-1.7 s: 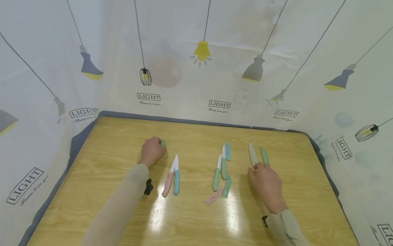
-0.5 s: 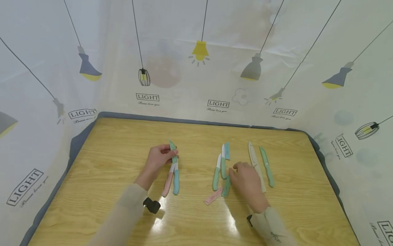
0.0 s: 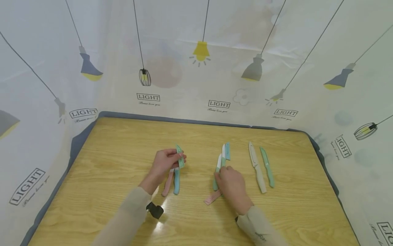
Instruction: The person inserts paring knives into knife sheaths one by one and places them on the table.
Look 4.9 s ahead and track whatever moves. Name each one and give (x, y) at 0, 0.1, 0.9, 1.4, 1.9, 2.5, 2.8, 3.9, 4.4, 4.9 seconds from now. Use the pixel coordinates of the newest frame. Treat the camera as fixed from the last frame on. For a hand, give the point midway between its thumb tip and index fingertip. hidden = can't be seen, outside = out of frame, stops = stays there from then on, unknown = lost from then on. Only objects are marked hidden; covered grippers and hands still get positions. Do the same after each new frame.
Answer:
green knife sheath: (181, 156) (182, 157) (183, 161) (183, 161) (183, 160) (185, 159) (185, 158) (187, 157) (188, 157) (190, 157)
green-handled paring knife: (217, 171) (217, 171) (211, 169) (210, 168) (211, 168) (211, 173) (210, 177) (206, 183) stops
left hand: (184, 151) (185, 152) (186, 155) (186, 155) (186, 154) (187, 152) (188, 152) (190, 150) stops

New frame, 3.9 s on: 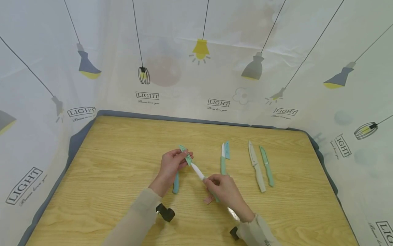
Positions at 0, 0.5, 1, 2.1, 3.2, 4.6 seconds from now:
green knife sheath: (186, 156) (187, 156) (189, 156) (192, 158) (194, 160) (197, 162)
left hand: (189, 149) (190, 150) (192, 150) (195, 153) (196, 154) (199, 156)

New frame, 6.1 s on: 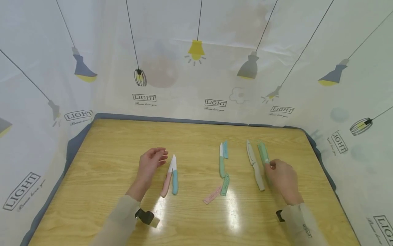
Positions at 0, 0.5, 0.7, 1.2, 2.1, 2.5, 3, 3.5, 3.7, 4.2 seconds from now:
green knife sheath: (263, 152) (273, 155) stops
green-handled paring knife: (267, 165) (276, 165) stops
pink knife sheath: (213, 195) (213, 195) (213, 195) (213, 195) (216, 192) (217, 190) (211, 180) (193, 163) (185, 161) (158, 153)
left hand: (167, 148) (163, 151) (165, 152) (183, 155) (216, 188) (212, 188) (210, 178) (196, 161) (188, 158) (164, 149)
right hand: (264, 163) (274, 168) (274, 166) (260, 161) (248, 162) (248, 162) (245, 162) (231, 163) (221, 164) (190, 169)

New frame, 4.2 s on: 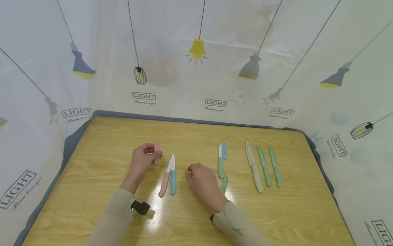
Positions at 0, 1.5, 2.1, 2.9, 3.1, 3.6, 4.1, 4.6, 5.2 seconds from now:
pink knife sheath: (157, 152) (142, 152) (154, 153) (181, 155) (184, 155) (188, 154) (191, 153) stops
pink-handled paring knife: (166, 175) (169, 173) (184, 170) (202, 179) (204, 184) (203, 186) (206, 186) (205, 187) (202, 186)
left hand: (162, 148) (147, 148) (159, 147) (183, 148) (187, 149) (190, 147) (193, 148) (194, 149) (195, 150)
right hand: (189, 170) (167, 178) (181, 167) (199, 174) (200, 177) (199, 181) stops

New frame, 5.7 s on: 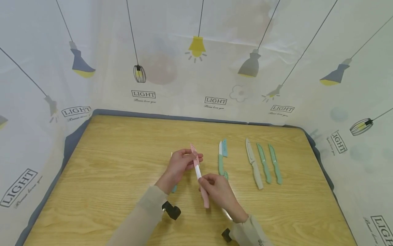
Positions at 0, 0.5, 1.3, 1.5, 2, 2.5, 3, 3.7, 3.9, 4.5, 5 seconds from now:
pink knife sheath: (195, 155) (196, 156) (193, 155) (194, 156) (195, 158) (196, 160) (199, 163) (213, 157) (225, 153) (242, 152) (242, 152)
pink-handled paring knife: (201, 182) (202, 181) (199, 178) (199, 178) (200, 177) (200, 176) (203, 179) (218, 172) (228, 168) (245, 164) (245, 164)
left hand: (197, 151) (198, 152) (196, 151) (197, 152) (198, 153) (198, 155) (200, 158) (198, 156) (191, 154) (175, 154) (164, 153)
right hand: (199, 177) (200, 176) (198, 178) (198, 177) (198, 175) (198, 175) (201, 177) (215, 171) (225, 165) (241, 165) (243, 166)

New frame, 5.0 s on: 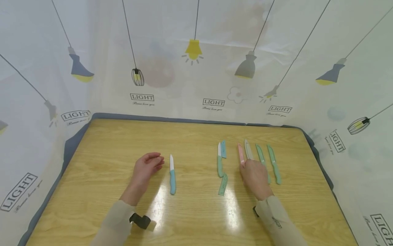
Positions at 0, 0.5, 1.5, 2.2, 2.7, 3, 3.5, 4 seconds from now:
green knife sheath: (223, 184) (223, 184) (223, 184) (224, 179) (218, 176) (204, 171) (187, 165) (181, 171)
left hand: (163, 154) (171, 154) (222, 179) (221, 181) (215, 179) (206, 170) (193, 159) (188, 160)
right hand: (242, 167) (242, 168) (244, 164) (245, 164) (243, 165) (239, 165) (227, 165) (219, 164)

